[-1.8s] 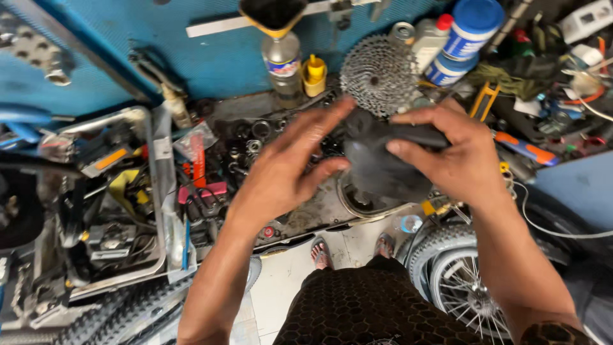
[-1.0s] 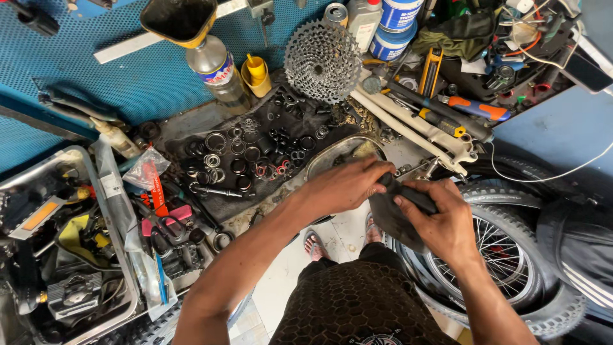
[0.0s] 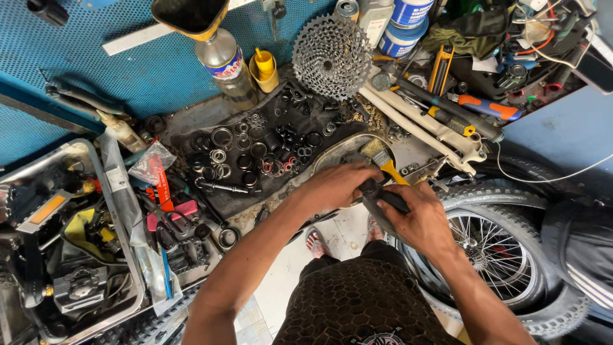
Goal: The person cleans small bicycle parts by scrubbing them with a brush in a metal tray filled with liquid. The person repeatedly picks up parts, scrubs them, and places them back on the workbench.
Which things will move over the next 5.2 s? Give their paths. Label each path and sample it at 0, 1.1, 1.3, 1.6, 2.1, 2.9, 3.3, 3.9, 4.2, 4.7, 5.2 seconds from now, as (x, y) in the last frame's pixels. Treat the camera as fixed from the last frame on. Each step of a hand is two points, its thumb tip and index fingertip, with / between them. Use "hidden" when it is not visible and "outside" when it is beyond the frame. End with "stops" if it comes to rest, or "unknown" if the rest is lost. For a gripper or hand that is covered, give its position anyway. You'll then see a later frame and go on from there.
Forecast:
dark grey plastic jug: (386, 206) (388, 212) (388, 212) (389, 209) (390, 208) (354, 181) (248, 151) (127, 108) (196, 88) stops
black jug cap: (372, 182) (310, 162) (307, 164) (303, 165) (304, 166) (321, 160) (202, 136) (87, 100) (159, 72) stops
yellow-handled brush: (385, 163) (385, 163) (385, 163) (385, 163) (385, 163) hidden hidden hidden hidden (342, 160) (345, 168)
left hand: (361, 198)/(378, 178) (325, 167)/(310, 165) (323, 168)/(308, 167) (321, 169)/(306, 167) (321, 170)/(307, 169) (332, 172)/(328, 148) (241, 145)/(224, 127) (151, 197)/(136, 167) (166, 185)/(157, 162) (223, 140)/(220, 133) (240, 129)/(236, 124)
right hand: (384, 206)/(388, 189) (376, 199)/(382, 186) (376, 199)/(381, 185) (375, 198)/(380, 185) (376, 198)/(381, 183) (351, 183)/(352, 159) (259, 148)/(253, 125) (156, 99)/(145, 84) (151, 106)/(127, 80) (343, 158)/(345, 136) (361, 188)/(355, 164)

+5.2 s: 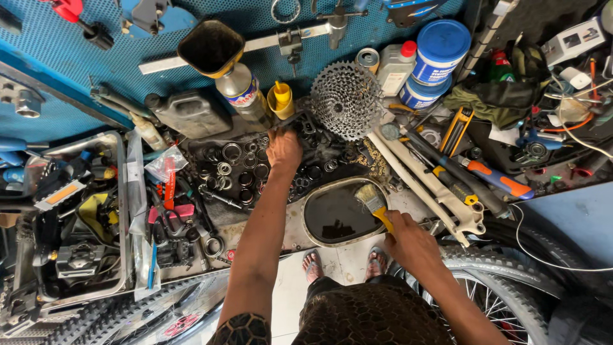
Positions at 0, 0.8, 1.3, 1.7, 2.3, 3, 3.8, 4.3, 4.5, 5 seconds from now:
yellow-handled brush: (379, 211) (403, 225) (414, 217) (405, 218) (418, 217) (417, 215) (444, 235) (443, 239) (445, 241) (446, 245)
small black bicycle part: (285, 126) (346, 200) (369, 206) (363, 207) (368, 205) (370, 208) (380, 211) (348, 175) (352, 176) hidden
left hand: (295, 142)/(293, 136) (345, 202)/(347, 193) (362, 207)/(367, 197) (362, 206)/(366, 198) (374, 215)/(371, 199) (374, 213)/(369, 203) (382, 213)/(379, 200) (346, 184)/(340, 177) (350, 186)/(345, 176) (328, 130)/(331, 121)
right hand: (389, 238)/(390, 212) (396, 228)/(395, 216) (403, 214)/(404, 211) (394, 220)/(396, 215) (405, 215)/(406, 216) (405, 215)/(403, 211) (432, 229)/(431, 222) (432, 235)/(430, 226) (433, 235)/(431, 227) (436, 241)/(435, 232)

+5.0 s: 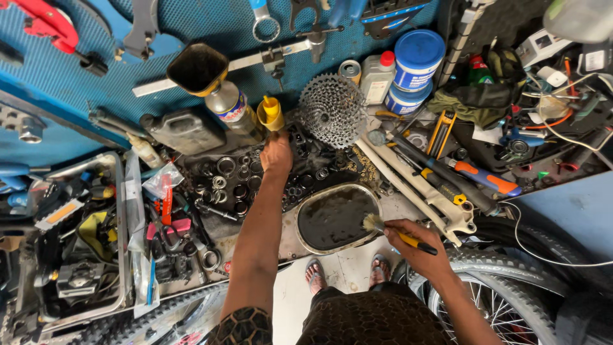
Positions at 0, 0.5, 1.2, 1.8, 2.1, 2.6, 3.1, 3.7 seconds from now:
yellow-handled brush: (399, 235) (377, 220) (373, 222) (368, 215) (371, 216) (375, 218) (373, 216) (367, 217)
small black bicycle part: hidden (306, 167) (327, 202) (330, 206) (329, 206) (333, 204) (334, 206) (328, 209)
left hand: (283, 143)/(284, 134) (308, 170)/(302, 164) (331, 210)/(323, 192) (335, 211)/(330, 197) (333, 208)/(328, 197) (335, 214)/(331, 198) (335, 217)/(329, 201) (332, 216)/(326, 203)
right hand: (387, 233)/(387, 224) (365, 221)/(365, 213) (363, 226)/(365, 217) (357, 212)/(357, 212) (358, 212)/(359, 211) (365, 213)/(364, 209) (362, 218)/(365, 211) (355, 221)/(352, 209)

